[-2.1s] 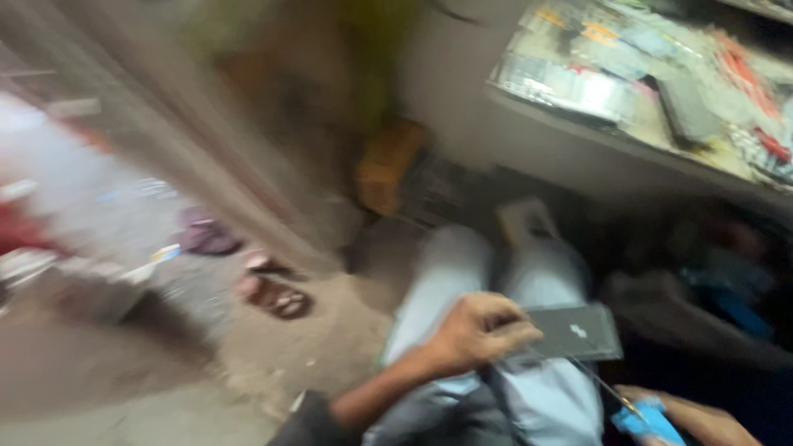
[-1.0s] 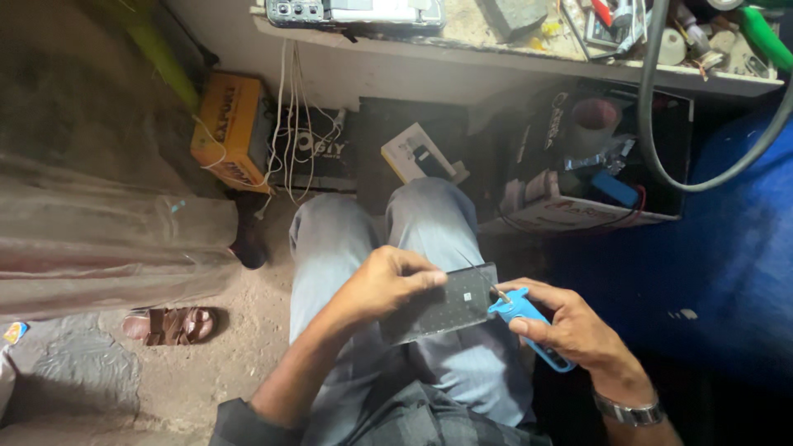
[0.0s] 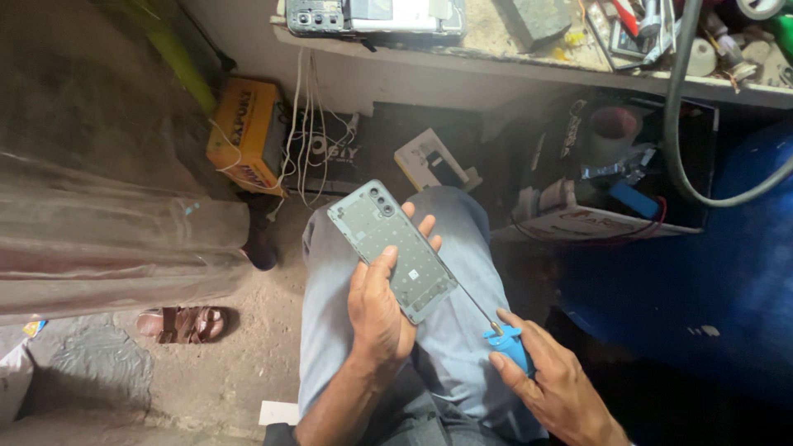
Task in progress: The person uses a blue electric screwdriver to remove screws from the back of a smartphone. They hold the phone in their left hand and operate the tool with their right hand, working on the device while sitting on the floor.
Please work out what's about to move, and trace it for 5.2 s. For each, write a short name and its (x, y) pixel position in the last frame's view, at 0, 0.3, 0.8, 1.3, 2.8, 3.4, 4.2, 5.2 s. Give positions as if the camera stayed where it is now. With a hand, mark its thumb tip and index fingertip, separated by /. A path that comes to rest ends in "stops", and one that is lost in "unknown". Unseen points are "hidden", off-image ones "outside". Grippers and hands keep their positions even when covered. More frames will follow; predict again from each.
gray smartphone back cover: (392, 251) (388, 251) (379, 248) (375, 250) (375, 257) (366, 254) (372, 258) (378, 263)
blue electric screwdriver: (514, 356) (512, 356) (509, 358) (507, 361) (487, 344) (491, 352) (486, 344) (485, 344)
left hand: (389, 249)/(396, 209) (387, 250)/(392, 206) (381, 249)/(383, 205) (377, 250)/(378, 205) (380, 259)/(379, 212) (371, 258)/(369, 210) (379, 261)/(376, 213) (382, 266)/(383, 219)
right hand: (493, 358)/(502, 312) (491, 359)/(501, 311) (491, 363)/(501, 316) (488, 365)/(497, 317) (465, 348)/(481, 299) (470, 357)/(485, 309) (464, 350)/(479, 301) (463, 349)/(481, 301)

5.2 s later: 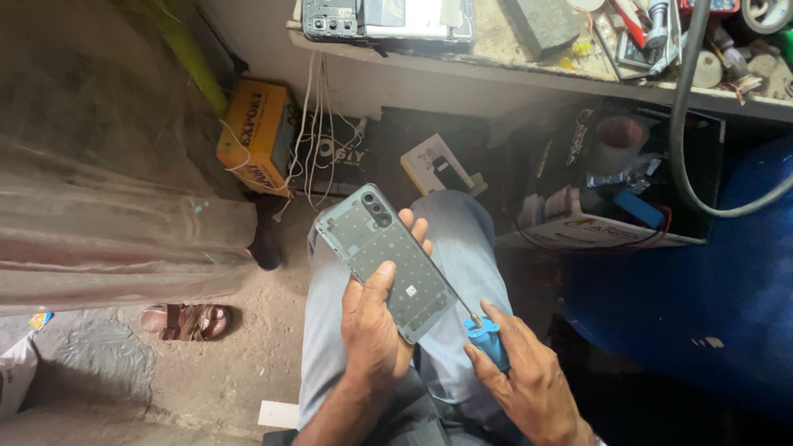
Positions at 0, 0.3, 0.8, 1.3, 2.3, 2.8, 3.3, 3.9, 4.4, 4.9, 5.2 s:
gray smartphone back cover: (385, 263) (396, 262) (443, 277) (442, 280) (442, 280) (416, 268) (408, 267) (400, 264) (405, 264) (407, 270) (410, 273)
blue electric screwdriver: (491, 346) (515, 345) (544, 353) (567, 394) (602, 384) (542, 369) (531, 369) (530, 372) (528, 371) (517, 358) (513, 354)
left hand: (390, 264)/(391, 219) (403, 266)/(409, 231) (450, 316)/(449, 266) (464, 406)/(451, 383) (377, 279)/(362, 260) (424, 270)/(431, 270) (422, 272)/(419, 266) (411, 273)/(408, 267) (418, 273)/(416, 266) (424, 279)/(427, 281) (424, 283)/(427, 281)
right hand: (468, 350)/(487, 302) (493, 348)/(508, 301) (525, 366)/(511, 322) (550, 425)/(527, 376) (587, 375)/(557, 340) (521, 366)/(524, 326) (508, 375)/(517, 328) (505, 378)/(514, 328) (505, 375)/(515, 324) (493, 366)/(507, 313) (489, 363)/(503, 311)

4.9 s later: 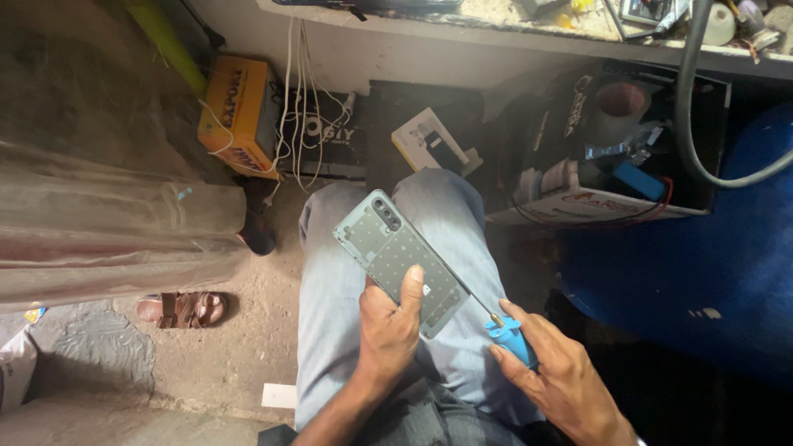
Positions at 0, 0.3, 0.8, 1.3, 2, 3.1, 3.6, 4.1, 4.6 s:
gray smartphone back cover: (400, 263) (403, 266) (413, 276) (421, 285) (422, 300) (419, 301) (423, 307) (421, 292) (421, 292)
blue electric screwdriver: (515, 346) (511, 342) (508, 336) (507, 329) (513, 321) (505, 327) (535, 327) (546, 375) (623, 349)
left hand: (418, 271)/(421, 273) (418, 275)/(421, 273) (426, 284)/(427, 280) (431, 293)/(429, 290) (434, 312)/(439, 310) (429, 311)/(429, 306) (407, 308)/(393, 266) (449, 375)/(441, 363) (315, 333)/(321, 319)
right hand: (491, 355)/(504, 301) (488, 352)/(500, 299) (485, 344)/(497, 291) (485, 339)/(496, 285) (490, 328)/(504, 278) (483, 334)/(494, 281) (510, 335)/(514, 285) (529, 402)/(503, 350) (598, 362)/(579, 323)

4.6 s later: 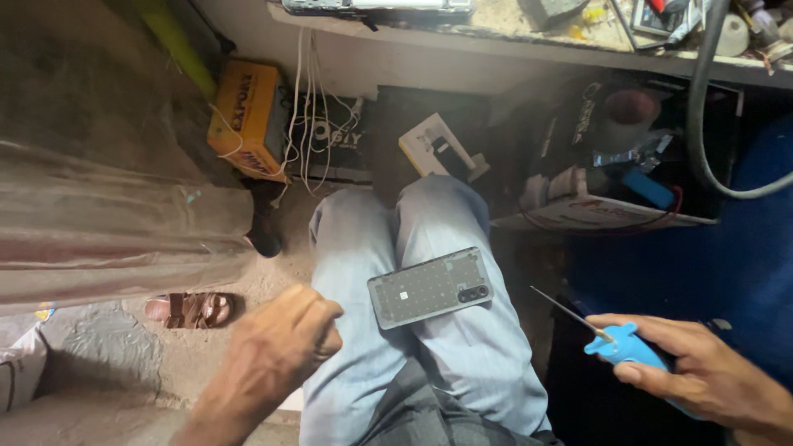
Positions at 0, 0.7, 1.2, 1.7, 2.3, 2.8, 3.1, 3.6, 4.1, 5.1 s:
gray smartphone back cover: (430, 287) (430, 287) (430, 287) (430, 287) (430, 287) (430, 287) (431, 286) (421, 324) (402, 249) (337, 237)
blue electric screwdriver: (636, 357) (558, 379) (603, 373) (558, 373) (561, 399) (507, 289) (498, 278) (535, 316) (498, 320) (454, 355)
left hand: (327, 327)/(333, 313) (450, 363)/(448, 348) (384, 349)/(369, 346) (458, 343)/(455, 326) (442, 391)/(432, 385) (421, 360)/(412, 362) (428, 321)/(417, 307) (437, 303)/(442, 268) (347, 301)/(366, 208) (274, 229)/(365, 177)
right hand: (609, 369)/(591, 329) (547, 404)/(520, 358) (584, 391)/(562, 358) (545, 393)/(516, 350) (548, 429)/(531, 381) (489, 316)/(478, 272) (481, 305)/(469, 265) (517, 336)/(491, 296) (485, 307)/(470, 266) (442, 369)/(447, 318)

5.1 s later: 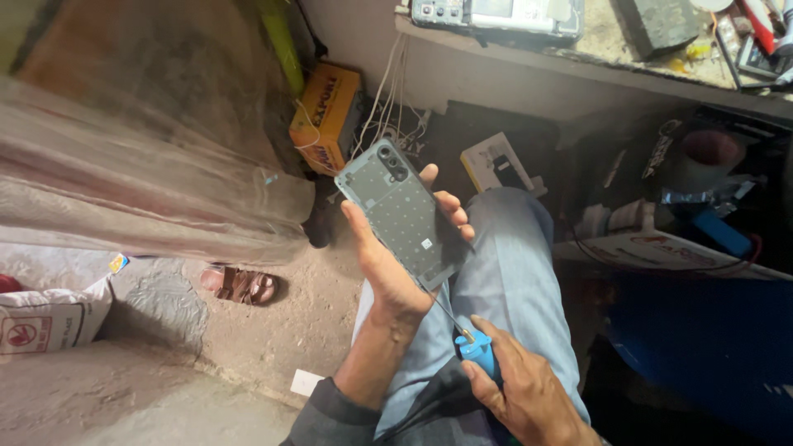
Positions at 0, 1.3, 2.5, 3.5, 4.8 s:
gray smartphone back cover: (404, 217) (389, 218) (400, 224) (392, 228) (471, 280)
blue electric screwdriver: (482, 357) (483, 359) (474, 350) (482, 354) (571, 404)
left hand: (339, 203)/(430, 168) (322, 209)/(414, 167) (338, 213)/(426, 175) (330, 221)/(418, 173) (479, 379)/(480, 369)
right hand: (468, 368)/(480, 320) (468, 371)/(480, 320) (460, 365)/(474, 314) (468, 365)/(478, 315) (555, 420)/(546, 376)

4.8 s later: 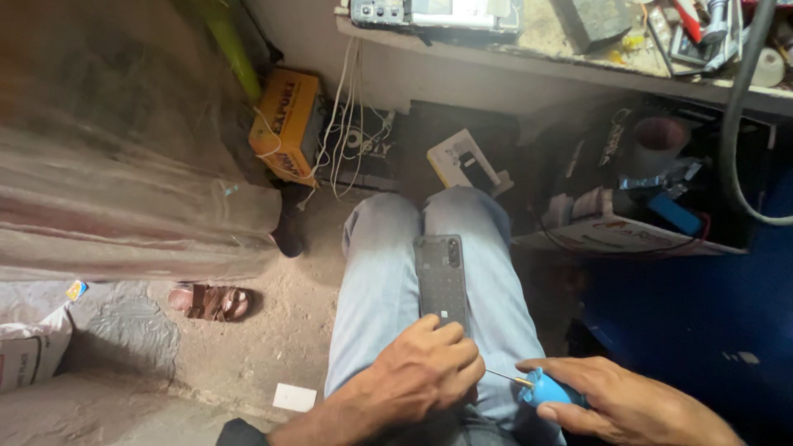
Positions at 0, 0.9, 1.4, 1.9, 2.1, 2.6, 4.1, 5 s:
gray smartphone back cover: (442, 287) (442, 287) (442, 287) (442, 287) (442, 287) (442, 287) (442, 287) (452, 328)
blue electric screwdriver: (555, 395) (574, 406) (575, 407) (577, 396) (582, 397) (593, 408) (633, 377) (542, 322)
left hand: (462, 382)/(462, 371) (453, 399)/(444, 384) (454, 391)/(434, 389) (447, 374)/(430, 371) (452, 378)/(436, 372) (461, 395)/(457, 374) (278, 302)/(256, 296) (481, 294)/(477, 230)
right hand: (540, 414)/(530, 370) (563, 428)/(533, 396) (561, 428)/(532, 399) (568, 418)/(531, 384) (571, 419)/(537, 386) (579, 423)/(544, 395) (615, 349)/(573, 342) (518, 328)/(503, 292)

